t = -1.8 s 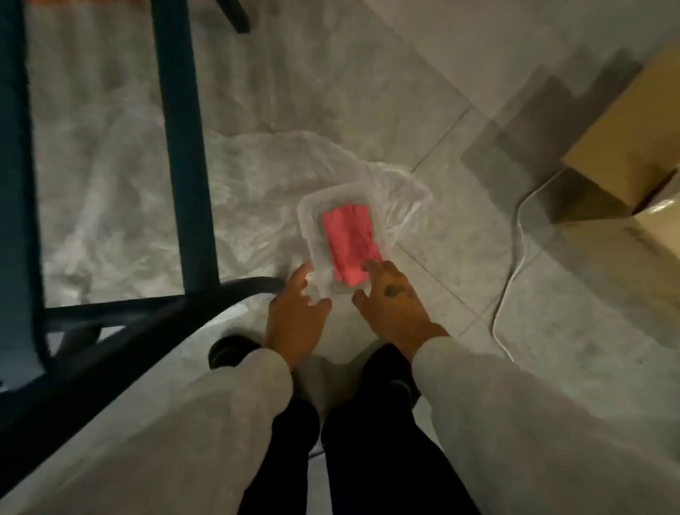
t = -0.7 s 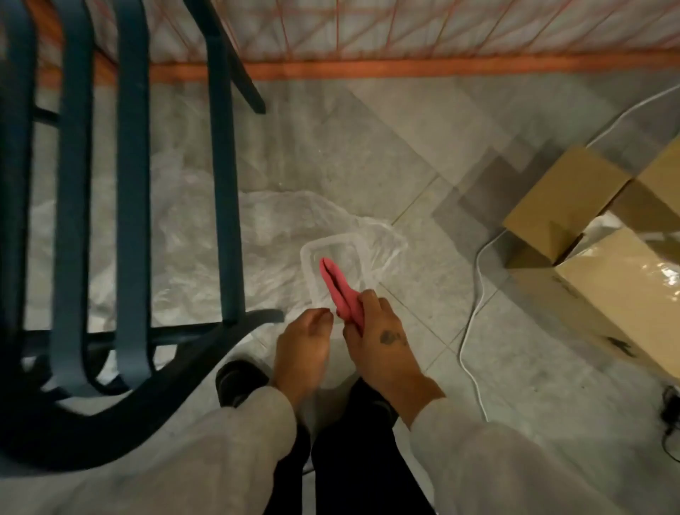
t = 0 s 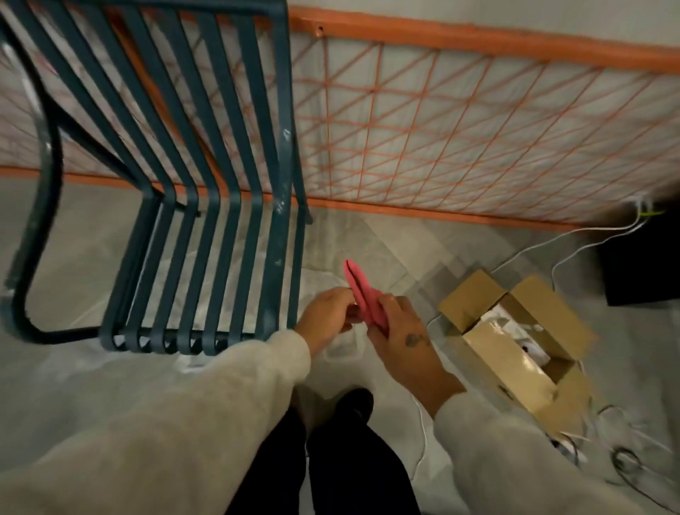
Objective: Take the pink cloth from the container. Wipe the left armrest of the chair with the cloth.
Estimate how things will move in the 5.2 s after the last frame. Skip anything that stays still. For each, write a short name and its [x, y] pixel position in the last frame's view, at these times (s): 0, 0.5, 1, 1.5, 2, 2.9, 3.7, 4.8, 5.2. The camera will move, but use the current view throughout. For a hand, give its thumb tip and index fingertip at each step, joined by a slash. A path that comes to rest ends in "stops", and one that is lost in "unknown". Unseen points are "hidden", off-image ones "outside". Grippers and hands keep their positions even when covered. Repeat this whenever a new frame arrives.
pink cloth: [364, 294] [328, 295] [168, 345] outside outside outside outside outside outside
left hand: [355, 294]/[372, 304] [331, 284]/[329, 281] [172, 333]/[171, 338] outside outside outside outside [2, 319]/[5, 307] [3, 319]/[10, 309]
right hand: [371, 327]/[373, 299] [330, 357]/[329, 307] [171, 392]/[193, 360] outside outside outside outside outside [3, 273]/outside

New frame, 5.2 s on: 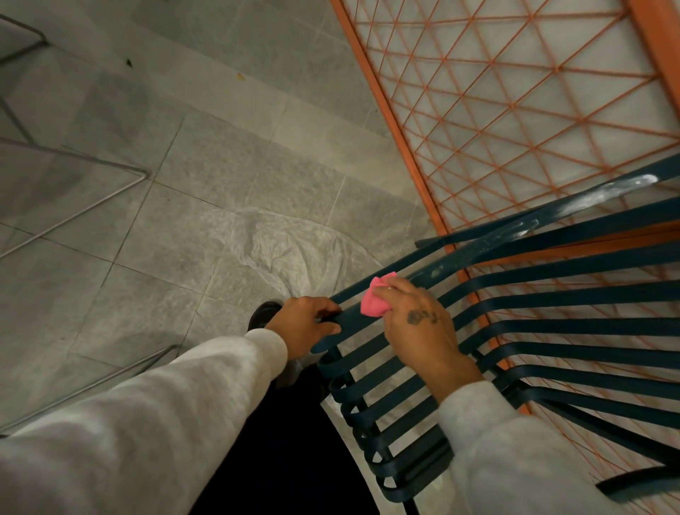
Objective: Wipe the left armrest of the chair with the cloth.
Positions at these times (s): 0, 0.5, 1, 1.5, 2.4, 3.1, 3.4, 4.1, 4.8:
pink cloth: [378, 296] [364, 298] [356, 308] [357, 308] [376, 347] [376, 344] [412, 358] [403, 285] [408, 274]
left hand: [337, 326]/[341, 311] [336, 327]/[341, 312] [336, 328]/[339, 314] [335, 327]/[337, 316] [348, 320]/[357, 305] [350, 319]/[355, 306] [365, 314]/[381, 293] [391, 301]/[381, 310] [384, 309]/[378, 306]
right hand: [393, 315]/[374, 286] [373, 308]/[364, 291] [372, 317]/[351, 304] [371, 338]/[341, 310] [385, 324]/[385, 313] [386, 313]/[385, 318] [414, 329]/[417, 325] [415, 312]/[399, 282] [409, 295]/[392, 274]

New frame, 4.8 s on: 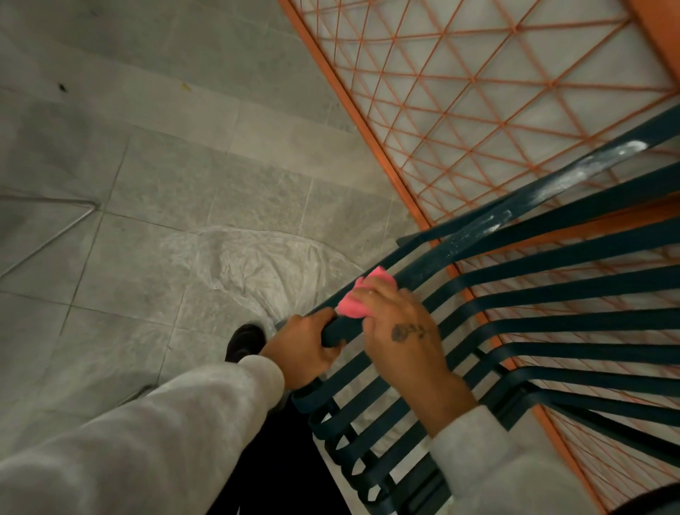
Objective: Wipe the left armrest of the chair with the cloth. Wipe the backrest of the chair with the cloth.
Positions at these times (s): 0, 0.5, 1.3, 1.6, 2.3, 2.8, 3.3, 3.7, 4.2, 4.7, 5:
pink cloth: [364, 293] [334, 306] [381, 278] [363, 300] [375, 283] [430, 377] [371, 363] [401, 324] [406, 324] [402, 328] [417, 312]
left hand: [343, 336]/[337, 333] [336, 339]/[332, 334] [344, 334]/[337, 329] [343, 333]/[336, 330] [344, 336]/[338, 331] [377, 313]/[367, 310] [384, 287]/[378, 312] [392, 294]/[381, 301] [391, 286]/[377, 313] stops
right hand: [369, 318]/[344, 296] [343, 303]/[339, 305] [391, 283]/[390, 267] [381, 303]/[355, 288] [384, 310]/[366, 280] [433, 354]/[439, 329] [379, 329]/[378, 317] [411, 298]/[417, 288] [416, 299]/[424, 290] [410, 304]/[423, 293] [429, 288]/[436, 277]

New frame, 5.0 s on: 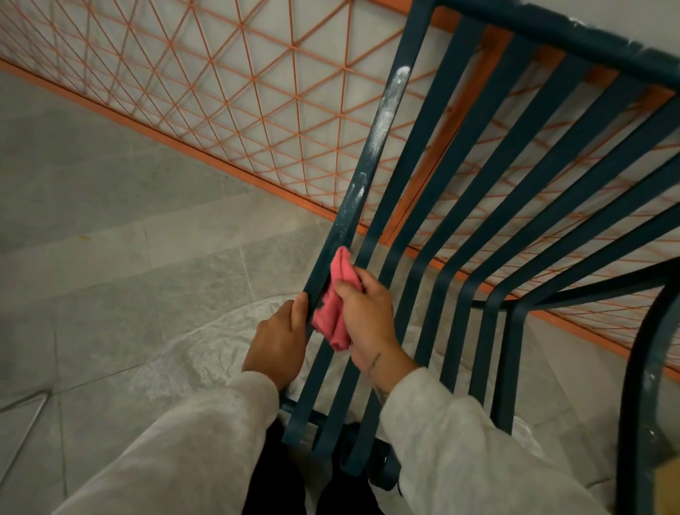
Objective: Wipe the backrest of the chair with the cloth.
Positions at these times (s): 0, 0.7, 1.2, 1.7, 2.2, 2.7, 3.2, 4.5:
pink cloth: [337, 299] [323, 332] [327, 310] [323, 261] [314, 272] [316, 269] [326, 246] [386, 269]
left hand: [301, 293]/[313, 320] [304, 297]/[308, 316] [303, 298]/[310, 315] [301, 293]/[307, 327] [301, 295]/[304, 326] [303, 293]/[306, 326] [303, 293]/[307, 326] [332, 275]/[320, 273]
right hand: [334, 273]/[334, 260] [320, 305]/[321, 288] [325, 283]/[329, 263] [343, 295]/[321, 257] [348, 301]/[310, 273] [353, 297]/[309, 268] [360, 261]/[315, 244] [379, 243]/[386, 225]

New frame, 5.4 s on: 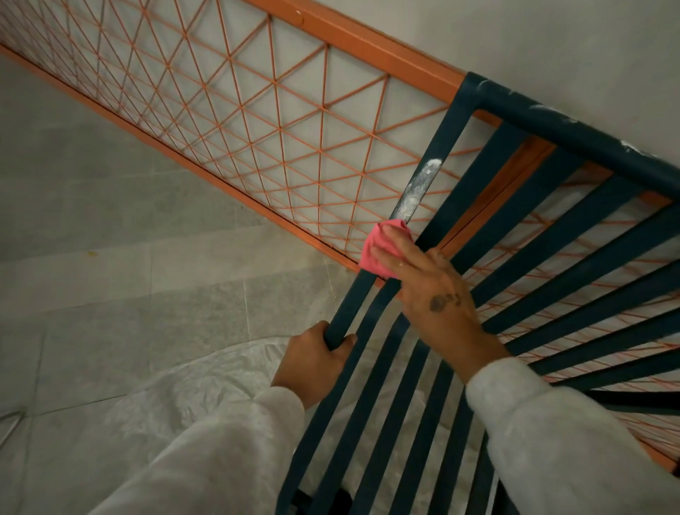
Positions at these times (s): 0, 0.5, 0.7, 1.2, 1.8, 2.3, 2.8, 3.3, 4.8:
pink cloth: [382, 248] [375, 245] [342, 299] [336, 304] [393, 313] [365, 351] [379, 339] [441, 260] [439, 169]
left hand: [353, 331]/[343, 337] [354, 331]/[344, 338] [351, 334]/[343, 345] [351, 332]/[344, 344] [351, 332]/[343, 339] [353, 336]/[346, 344] [352, 340]/[345, 345] [411, 254]/[396, 252] [399, 249]/[395, 254]
right hand: [408, 304]/[373, 271] [403, 287]/[362, 255] [361, 322]/[324, 308] [356, 311]/[334, 311] [401, 299]/[385, 266] [364, 315]/[364, 296] [373, 307]/[376, 295] [454, 238]/[469, 228] [439, 185]/[436, 155]

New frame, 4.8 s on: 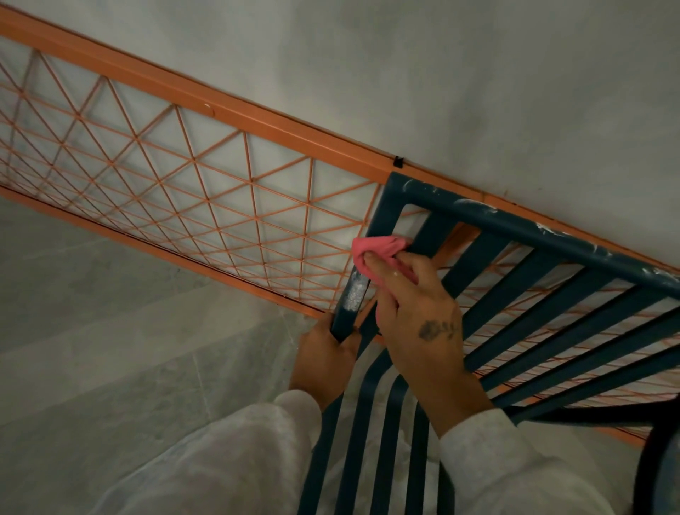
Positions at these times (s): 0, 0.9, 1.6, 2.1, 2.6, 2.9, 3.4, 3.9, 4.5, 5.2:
pink cloth: [380, 260] [370, 277] [352, 324] [368, 291] [360, 301] [359, 297] [338, 342] [331, 438] [337, 471] [340, 430]
left hand: [355, 328]/[352, 335] [353, 328]/[350, 338] [350, 372]/[336, 365] [337, 384]/[334, 391] [337, 383]/[336, 389] [337, 384]/[335, 391] [328, 426]/[323, 432] [327, 456]/[321, 444] [337, 458]/[327, 439] [324, 459]/[319, 448]
right hand: [383, 276]/[375, 247] [374, 295]/[363, 264] [355, 344]/[344, 312] [369, 311]/[358, 278] [363, 319]/[352, 284] [374, 314]/[358, 285] [353, 360]/[325, 334] [334, 430]/[304, 421] [338, 459]/[299, 454] [333, 411]/[303, 406]

